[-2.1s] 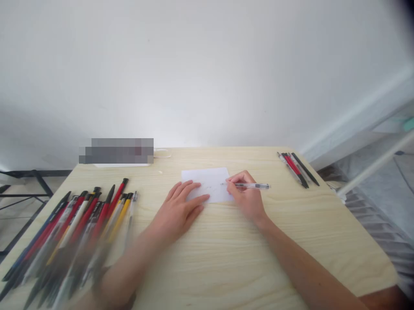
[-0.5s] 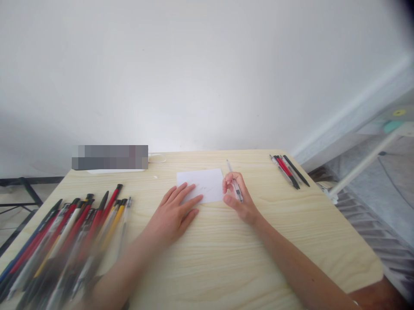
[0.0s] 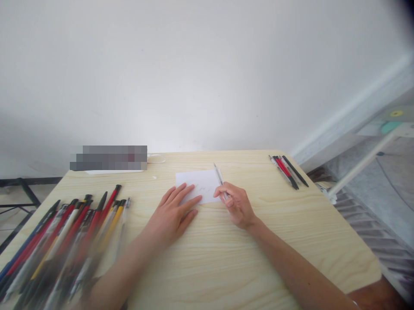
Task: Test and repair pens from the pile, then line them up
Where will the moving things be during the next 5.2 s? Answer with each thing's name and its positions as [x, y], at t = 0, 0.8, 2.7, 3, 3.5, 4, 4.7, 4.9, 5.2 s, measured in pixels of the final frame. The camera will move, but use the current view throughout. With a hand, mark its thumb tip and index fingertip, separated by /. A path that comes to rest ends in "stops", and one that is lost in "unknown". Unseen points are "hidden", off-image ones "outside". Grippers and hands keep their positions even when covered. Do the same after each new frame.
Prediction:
clear click pen: [221, 183] [235, 183] [268, 164] [270, 171] stops
clear click pen (body with clicker): [122, 227] [122, 227] [122, 227] [122, 227] [122, 227] [122, 227] [131, 222] [146, 211] [185, 206]
left hand: [196, 212]/[202, 199] [196, 212]/[199, 195] [193, 211]/[195, 189] [156, 189]/[152, 172] [113, 178]/[113, 156] [121, 193]/[118, 197] [136, 193]/[128, 206] [155, 180]/[150, 193] [181, 180]/[181, 192]
right hand: [228, 200]/[216, 199] [236, 187]/[227, 173] [271, 171]/[272, 173] [253, 178]/[253, 178] [253, 180]/[252, 177] [251, 180]/[250, 173] [213, 195]/[211, 183] [214, 195]/[212, 181] [213, 198]/[209, 185]

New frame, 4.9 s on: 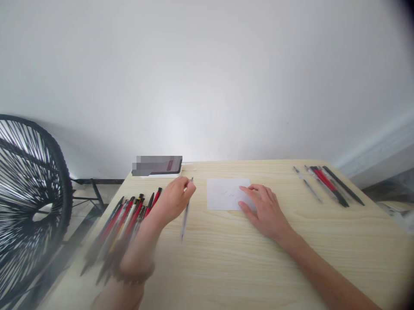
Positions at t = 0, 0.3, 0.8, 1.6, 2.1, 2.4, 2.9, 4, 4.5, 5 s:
clear click pen (body with clicker): [186, 210] [218, 210] [245, 202] [255, 206] [250, 205] [250, 204] [233, 184] [243, 196] stops
small white paper sheet: [230, 194] [230, 194] [230, 194] [230, 194] [230, 194] [230, 194] [231, 177] stops
left hand: [192, 184]/[188, 195] [215, 186]/[214, 197] [232, 208]/[229, 206] [231, 208]/[229, 218] [231, 209]/[230, 211] [229, 209]/[231, 208] [219, 195]/[221, 198] [225, 204]/[224, 204] [224, 202]/[221, 202] [224, 203]/[221, 198]
right hand: [243, 203]/[241, 190] [244, 206]/[239, 193] [244, 204]/[243, 207] [249, 202]/[253, 208] [248, 206]/[245, 205] [247, 212]/[241, 198] [239, 200]/[235, 185] [254, 189]/[251, 193] stops

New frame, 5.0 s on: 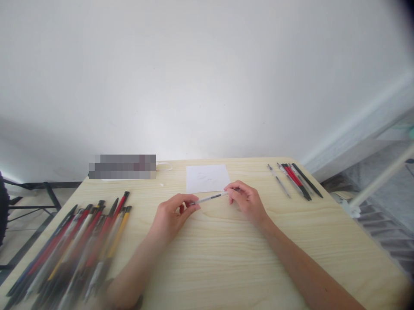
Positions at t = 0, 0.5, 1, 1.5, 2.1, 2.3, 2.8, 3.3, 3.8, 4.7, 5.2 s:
clear click pen (body with clicker): [217, 196] [208, 208] [207, 207] [211, 203] [232, 202] stops
clear pen front barrel: hidden hidden hidden hidden [195, 197] [193, 196] [194, 201] [196, 204] [196, 204] [194, 202] [194, 206]
left hand: [198, 206]/[196, 201] [200, 213]/[201, 210] [199, 208]/[198, 218] [197, 206]/[200, 205] [191, 200]/[190, 197] [189, 199]/[188, 196] [195, 209]/[195, 201] [185, 200]/[194, 193] [184, 201]/[194, 192] [194, 202]/[197, 202] [201, 207]/[200, 208]
right hand: [229, 190]/[225, 193] [211, 214]/[206, 205] [212, 212]/[207, 204] [216, 208]/[211, 204] [225, 201]/[219, 198] stops

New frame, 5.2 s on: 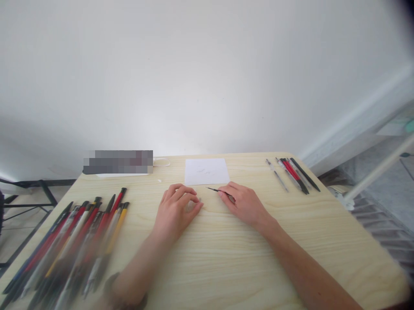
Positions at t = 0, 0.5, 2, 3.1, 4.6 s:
clear click pen (body with clicker): [230, 197] [230, 197] [227, 207] [228, 204] [229, 193]
black ink refill: [217, 190] [217, 191] [209, 202] [213, 197] [197, 200]
left hand: [200, 202]/[199, 203] [195, 200]/[191, 194] [200, 203]/[203, 200] [198, 201]/[199, 190] [190, 194]/[192, 190]
right hand: [223, 194]/[218, 194] [223, 194]/[218, 194] [216, 206]/[211, 203] [221, 203]/[221, 208] [221, 195]/[218, 191]

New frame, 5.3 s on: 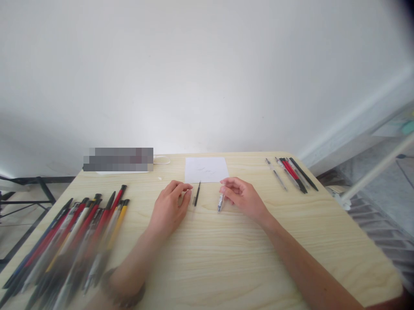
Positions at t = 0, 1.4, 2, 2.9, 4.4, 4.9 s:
clear pen front barrel: [188, 198] [181, 193] [178, 197] [178, 197] [177, 191] [183, 196]
left hand: [190, 192]/[193, 190] [185, 190]/[183, 186] [170, 180]/[176, 175] [160, 175]/[171, 173] [179, 190]/[181, 187] [185, 198]/[190, 194]
right hand: [222, 189]/[220, 184] [228, 185]/[222, 181] [231, 182]/[228, 172] [235, 178]/[227, 171] [211, 206]/[203, 202] [210, 210]/[199, 207]

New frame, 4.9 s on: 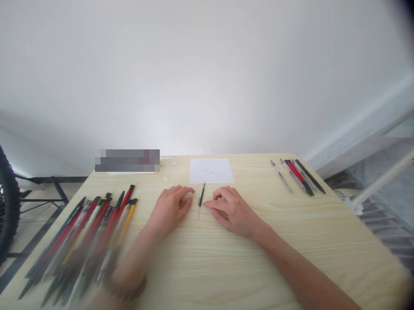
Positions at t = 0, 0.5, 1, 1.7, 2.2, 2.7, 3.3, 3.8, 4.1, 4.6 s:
black ink refill: [201, 199] [201, 199] [201, 199] [203, 199] [204, 199] [205, 199] [212, 203] [212, 212] [211, 212] hidden
left hand: [190, 198]/[194, 194] [193, 203]/[198, 197] [196, 204]/[201, 200] [197, 204]/[201, 199] [196, 203]/[201, 197] [197, 203]/[201, 198] [195, 201]/[196, 203] [194, 199]/[195, 202] [194, 199]/[195, 201] [192, 194]/[192, 196]
right hand: [214, 210]/[204, 207] [214, 209]/[202, 204] [212, 214]/[198, 212] [214, 211]/[203, 210] [214, 211]/[203, 212] [214, 211]/[204, 211] [212, 214]/[208, 216] [207, 226]/[207, 228] [208, 222]/[205, 226] [214, 210]/[206, 209]

